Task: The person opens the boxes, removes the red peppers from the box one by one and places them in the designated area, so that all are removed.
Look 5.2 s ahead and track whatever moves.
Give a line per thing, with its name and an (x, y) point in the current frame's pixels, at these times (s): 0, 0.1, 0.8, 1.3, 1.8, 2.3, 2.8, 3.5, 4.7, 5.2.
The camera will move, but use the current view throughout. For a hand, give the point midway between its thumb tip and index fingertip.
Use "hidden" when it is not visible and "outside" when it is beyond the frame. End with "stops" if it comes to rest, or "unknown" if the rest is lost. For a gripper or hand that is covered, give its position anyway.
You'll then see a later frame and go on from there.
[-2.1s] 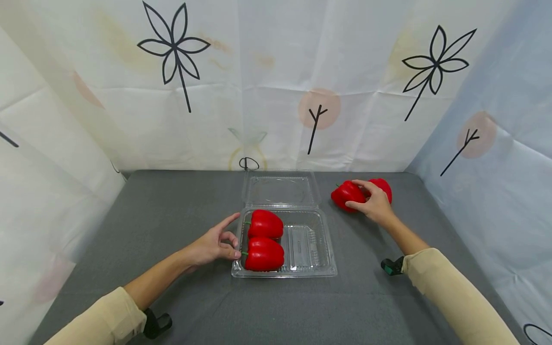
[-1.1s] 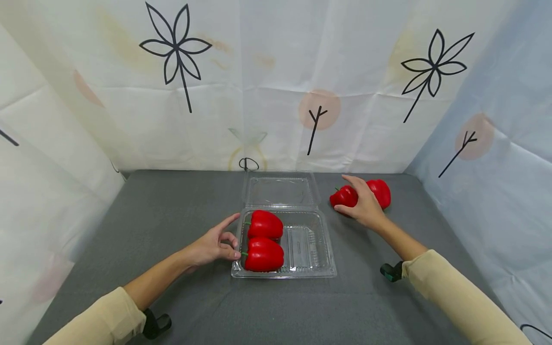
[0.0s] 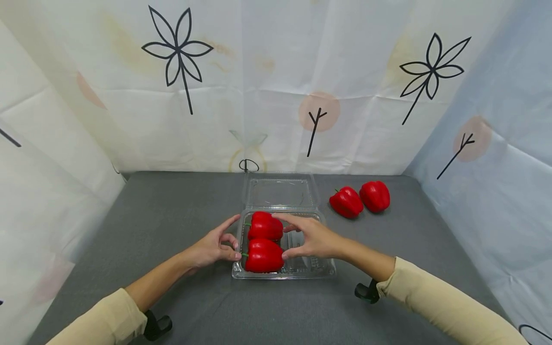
red bell pepper: (264, 256) (264, 256) (264, 256) (264, 256) (264, 256) (265, 255) (266, 254) (274, 252) (335, 227) (360, 224)
right hand: (275, 237) (274, 240) (263, 250) (260, 254) (260, 255) (261, 256) (260, 255) (270, 251) (335, 226) (363, 222)

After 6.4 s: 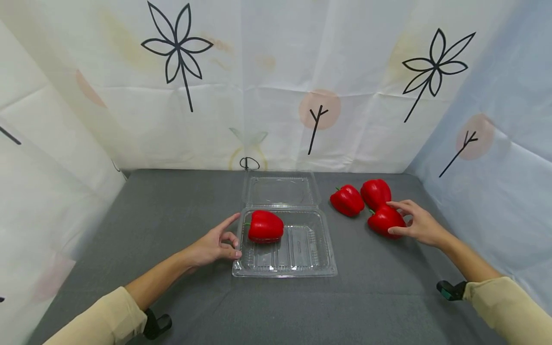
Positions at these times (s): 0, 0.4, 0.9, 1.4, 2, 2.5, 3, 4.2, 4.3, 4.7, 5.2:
right hand: (389, 218) (392, 217) (384, 209) (342, 210) (299, 220) (279, 227) (267, 227) (262, 227) (262, 227) (263, 227) (267, 228)

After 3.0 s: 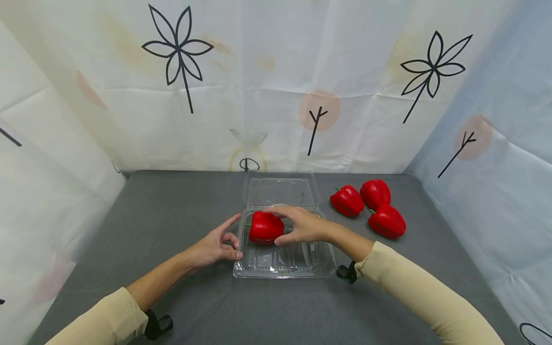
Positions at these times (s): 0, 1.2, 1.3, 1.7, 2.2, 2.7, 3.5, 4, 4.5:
red bell pepper: (267, 227) (265, 229) (264, 229) (266, 229) (269, 229) (288, 228) (321, 220) (340, 219) (352, 222)
right hand: (268, 227) (262, 227) (262, 227) (263, 227) (267, 228) (288, 227) (323, 220) (345, 219) (356, 223)

